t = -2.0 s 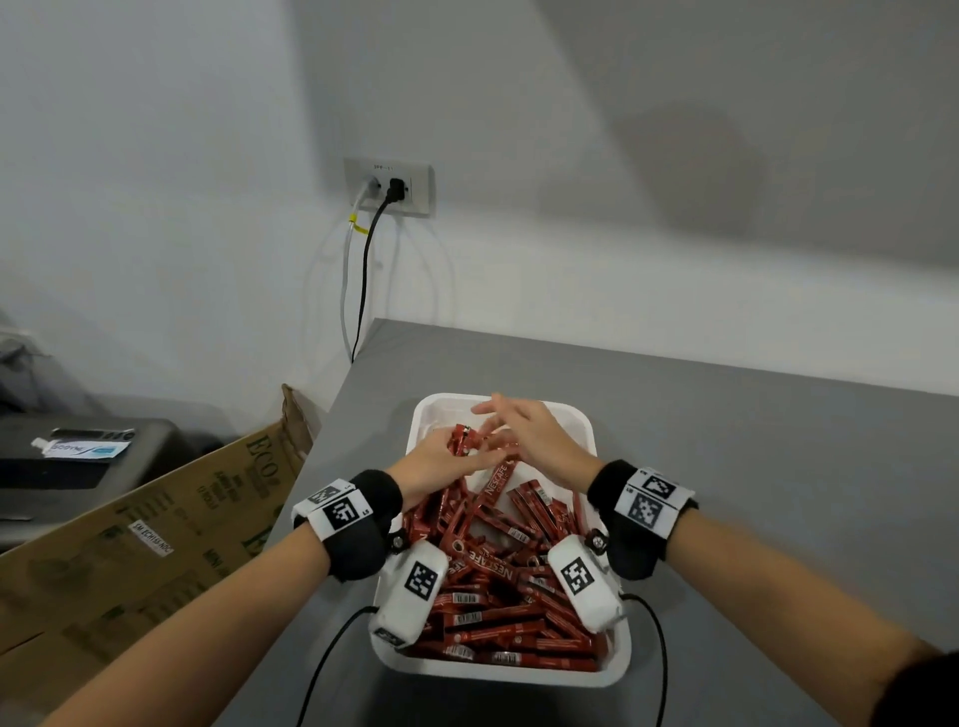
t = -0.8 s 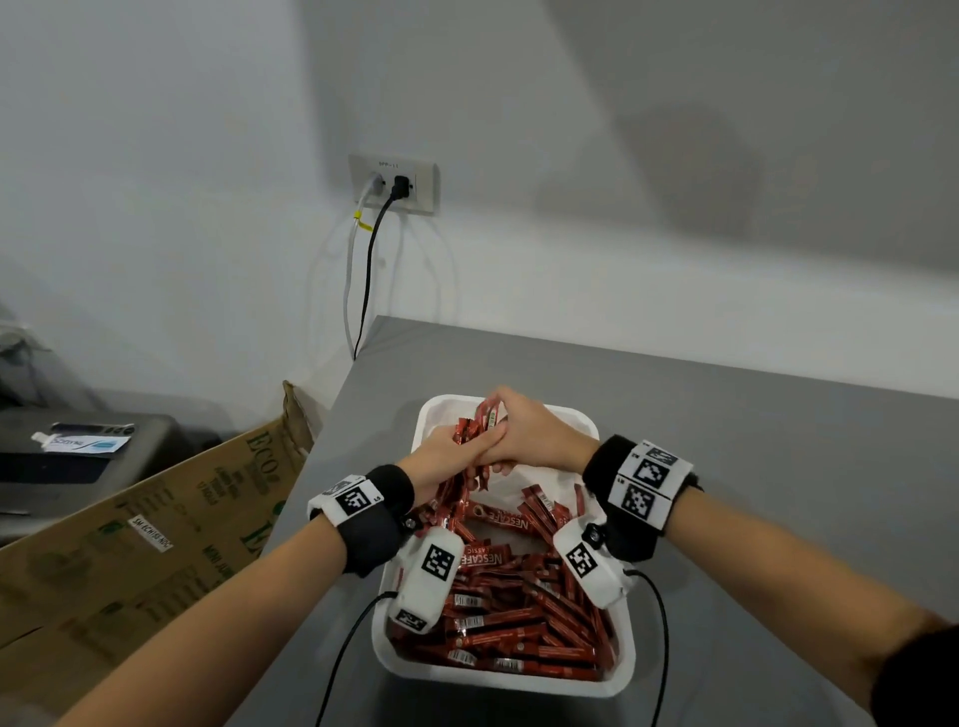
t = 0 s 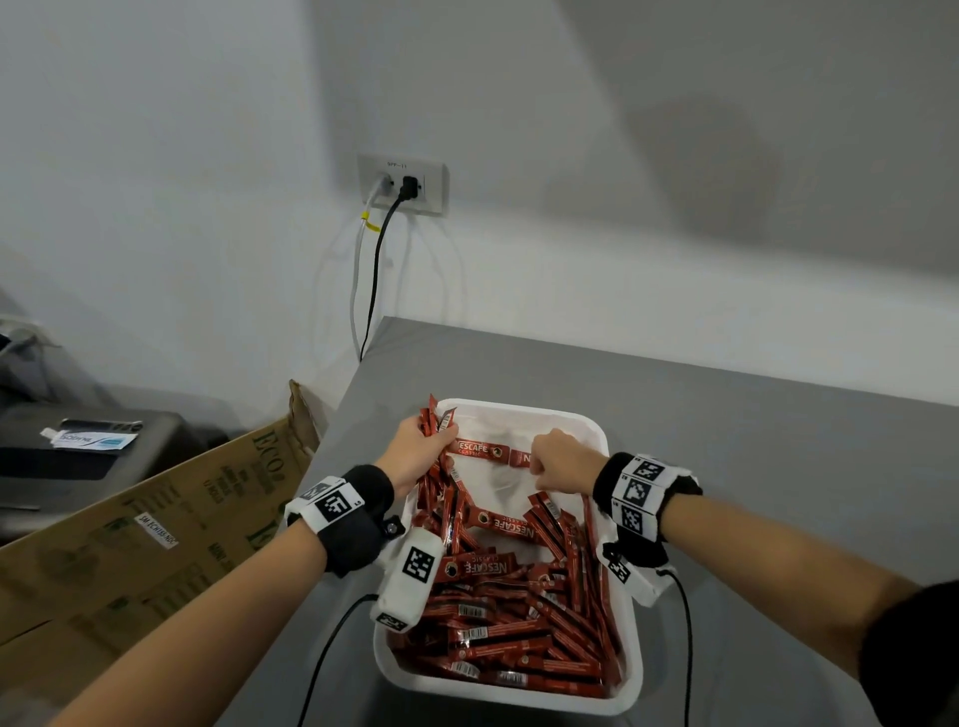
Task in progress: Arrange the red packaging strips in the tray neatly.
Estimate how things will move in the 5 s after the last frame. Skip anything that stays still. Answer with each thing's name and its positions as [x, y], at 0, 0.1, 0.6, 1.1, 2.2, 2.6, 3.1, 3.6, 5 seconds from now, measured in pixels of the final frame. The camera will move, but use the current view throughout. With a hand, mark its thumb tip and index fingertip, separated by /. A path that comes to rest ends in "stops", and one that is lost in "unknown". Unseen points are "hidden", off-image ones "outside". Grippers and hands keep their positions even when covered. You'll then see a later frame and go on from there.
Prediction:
bunch of red Nescafe sachets: [435, 439] [436, 441] [433, 438] [427, 436] [478, 449] [454, 447] [428, 433] [403, 433] [439, 443]
left hand: [455, 426]/[458, 428] [458, 429]/[462, 430] [455, 429]/[456, 431] [452, 424]/[448, 428] [506, 485]/[511, 464] [478, 468]/[489, 464] [450, 419]/[449, 427] [436, 431]/[424, 419] [478, 443]/[473, 441]
right hand: [547, 478]/[548, 482] [550, 471]/[550, 474] [504, 463]/[490, 458] [470, 476]/[473, 472] [473, 459]/[473, 450] [475, 440]/[471, 442] [471, 461]/[466, 467] [431, 508]/[453, 495] [522, 457]/[541, 464]

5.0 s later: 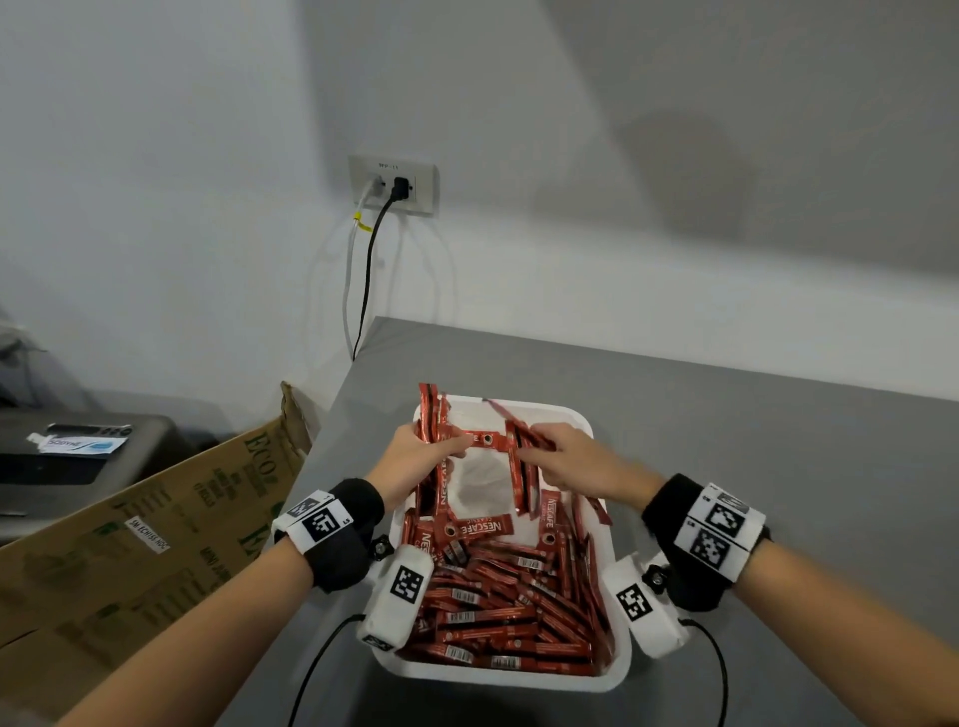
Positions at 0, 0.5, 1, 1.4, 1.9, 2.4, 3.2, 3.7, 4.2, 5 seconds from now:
bunch of red Nescafe sachets: [433, 438] [467, 446] [479, 442] [484, 442] [460, 427] [476, 440] [435, 436] [436, 436] [434, 433] [435, 421]
red Nescafe sachet: [512, 421] [514, 396] [560, 377] [558, 375] [534, 420] [535, 451] [535, 459] [525, 456] [535, 458] [535, 458]
left hand: [472, 437]/[467, 435] [500, 452]/[504, 441] [518, 437]/[517, 441] [526, 448]/[522, 439] [492, 428]/[496, 422] [501, 441]/[494, 435] [456, 439]/[449, 438] [456, 439]/[449, 440] [455, 437]/[448, 440] [465, 422]/[458, 421]
right hand: [515, 450]/[533, 456] [507, 424]/[509, 442] [538, 381]/[517, 417] [522, 386]/[502, 396] [525, 438]/[558, 432] [531, 443]/[530, 445] [555, 442]/[548, 440] [542, 448]/[536, 443] [537, 411]/[536, 412] [521, 416]/[524, 408]

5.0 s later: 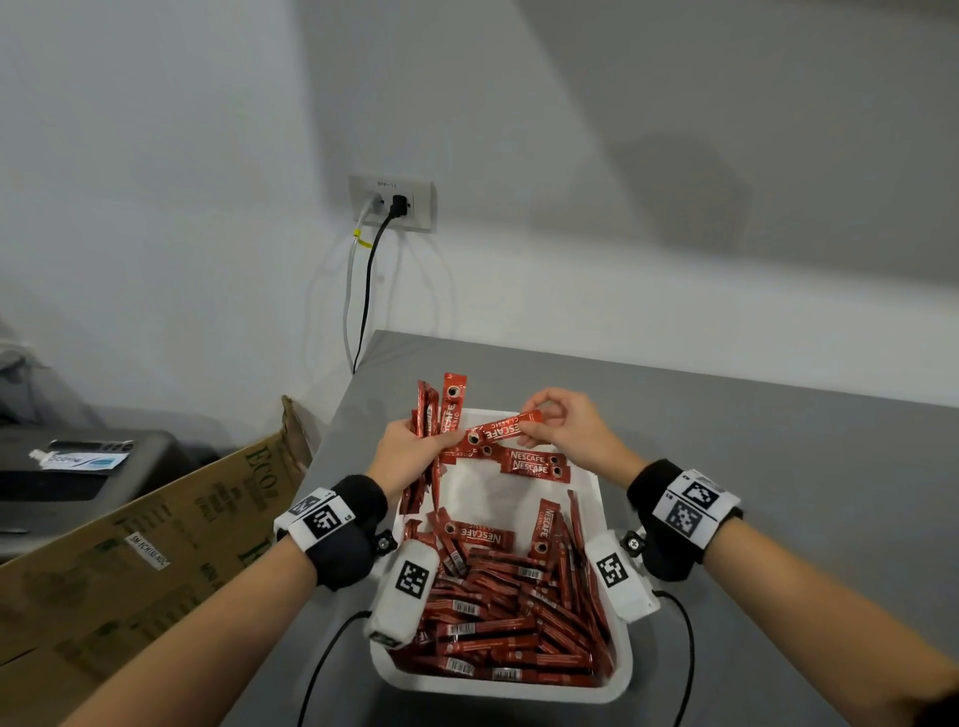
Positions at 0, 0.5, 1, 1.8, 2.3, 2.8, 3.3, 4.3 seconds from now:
bunch of red Nescafe sachets: [435, 432] [412, 420] [387, 417] [388, 422] [389, 426] [437, 430] [443, 434] [438, 427]
red Nescafe sachet: [505, 427] [469, 404] [477, 423] [443, 443] [454, 450] stops
red Nescafe sachet: hidden hidden hidden hidden hidden [505, 414] [503, 451] [526, 464]
left hand: [464, 432]/[458, 431] [440, 417]/[433, 414] [412, 411]/[409, 410] [408, 412]/[404, 406] [414, 419]/[407, 413] [473, 423]/[470, 430] [471, 442]/[473, 437] [461, 430]/[459, 425]
right hand: [520, 426]/[523, 417] [495, 420]/[497, 412] [489, 424]/[488, 420] [479, 434]/[471, 436] [476, 427]/[475, 431] [514, 411]/[514, 405] [526, 454]/[522, 447] [545, 469]/[542, 463]

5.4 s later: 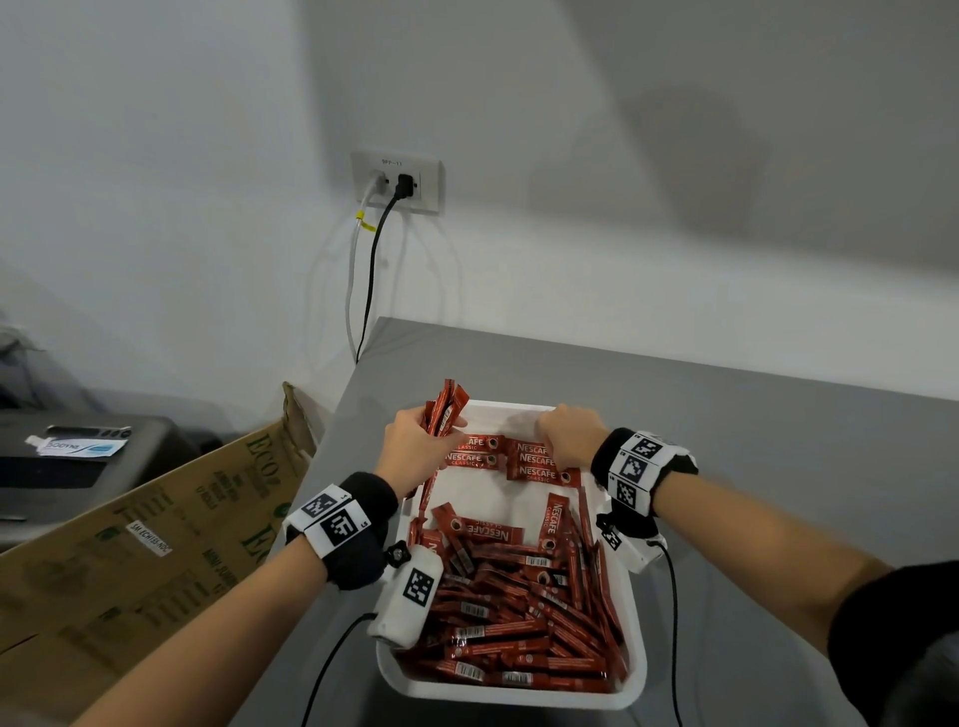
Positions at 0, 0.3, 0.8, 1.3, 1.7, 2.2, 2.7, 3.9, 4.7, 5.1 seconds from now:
bunch of red Nescafe sachets: [441, 424] [439, 424] [420, 416] [417, 415] [416, 416] [416, 413] [441, 413] [415, 408] [412, 418] [411, 418]
red Nescafe sachet: [469, 460] [469, 460] [469, 460] [442, 448] [442, 445] [454, 451] stops
red Nescafe sachet: hidden hidden hidden hidden hidden hidden [508, 407] [465, 452] [451, 466] [451, 464]
left hand: [464, 429]/[463, 423] [466, 429]/[463, 422] [448, 420]/[444, 412] [443, 414]/[439, 412] [444, 414]/[440, 414] [446, 423]/[439, 415] [478, 421]/[474, 415] [431, 412]/[431, 414] [433, 421]/[428, 420] [434, 423]/[431, 417]
right hand: [560, 451]/[555, 448] [554, 478]/[537, 447] [470, 453]/[471, 437] [469, 457]/[469, 433] [469, 452]/[469, 432] [479, 390]/[477, 392] [519, 400]/[521, 390] [490, 443]/[481, 446] [468, 470]/[471, 437] [467, 477]/[471, 440]

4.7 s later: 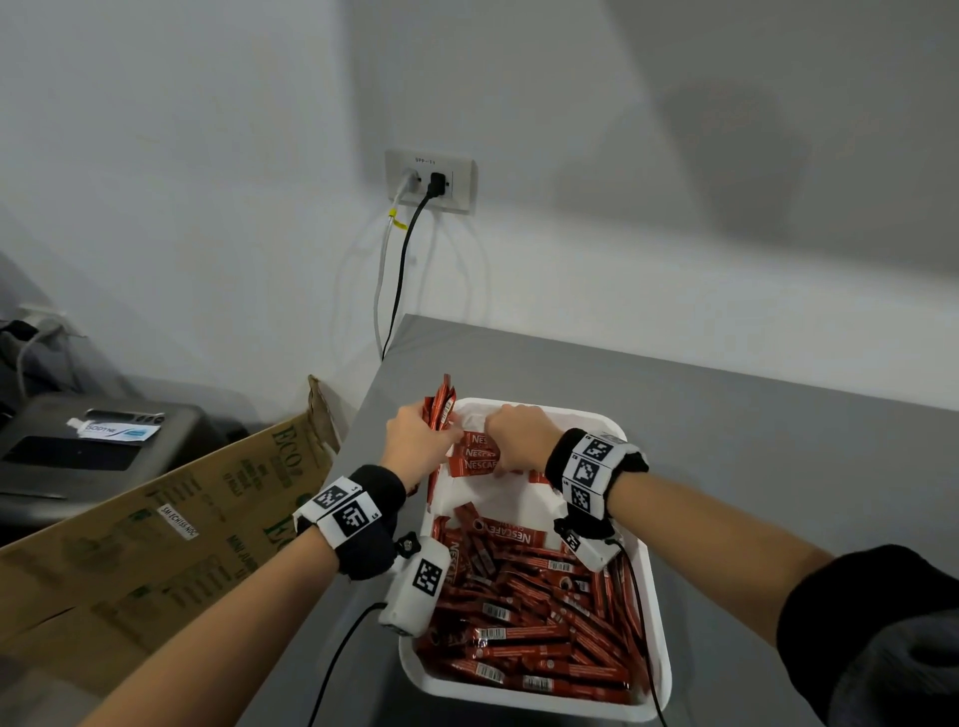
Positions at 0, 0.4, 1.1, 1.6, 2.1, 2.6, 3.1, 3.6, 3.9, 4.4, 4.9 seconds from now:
bunch of red Nescafe sachets: [439, 417] [438, 417] [442, 417] [442, 416] [440, 417] [440, 417] [448, 419] [468, 422] [510, 443] [494, 452] [487, 434]
red Nescafe sachet: [477, 466] [476, 464] [478, 463] [477, 462] [479, 457] [479, 459] [480, 461] [501, 464] stops
red Nescafe sachet: hidden hidden hidden hidden hidden hidden hidden hidden [546, 423] [576, 440] [548, 440]
left hand: [460, 421]/[455, 420] [461, 423]/[458, 417] [464, 424]/[462, 416] [464, 423]/[461, 416] [463, 423]/[460, 416] [464, 425]/[461, 417] [468, 427]/[465, 420] [492, 437]/[482, 429] [545, 462]/[533, 443] [528, 433]/[520, 445] [517, 438]/[508, 446]
right hand: [491, 471]/[496, 438] [491, 478]/[495, 440] [498, 467]/[500, 440] [495, 467]/[499, 437] [497, 456]/[502, 436] [499, 462]/[501, 436] [501, 466]/[503, 437] [496, 380]/[494, 382] [542, 419]/[543, 407] [585, 449]/[595, 437] [637, 440]/[617, 442]

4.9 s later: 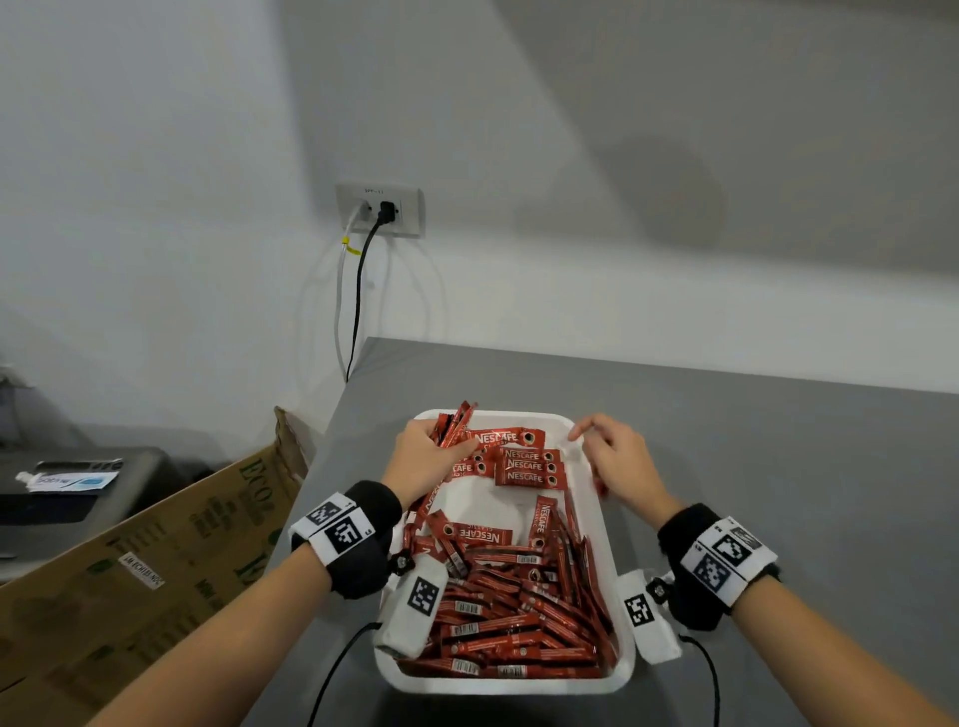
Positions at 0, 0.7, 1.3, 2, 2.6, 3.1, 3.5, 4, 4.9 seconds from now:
bunch of red Nescafe sachets: [448, 438] [469, 449] [444, 452] [447, 453] [448, 450] [447, 450] [444, 449] [439, 441] [451, 431]
red Nescafe sachet: [505, 438] [519, 456] [530, 479] [527, 493] [522, 492] [520, 483] [528, 488] stops
left hand: [477, 439]/[469, 448] [497, 458]/[484, 466] [469, 462]/[458, 460] [469, 462]/[461, 459] [469, 462]/[461, 460] [469, 463]/[460, 459] [467, 460]/[460, 457] [466, 447]/[464, 444] [483, 438]/[473, 437]
right hand: [589, 432]/[570, 435] [519, 451]/[519, 450] [532, 468]/[533, 467] [537, 488]/[540, 470] [531, 498]/[529, 484] [528, 495]/[530, 472] [514, 470]/[530, 455] [495, 428]/[484, 407] [503, 443]/[507, 438]

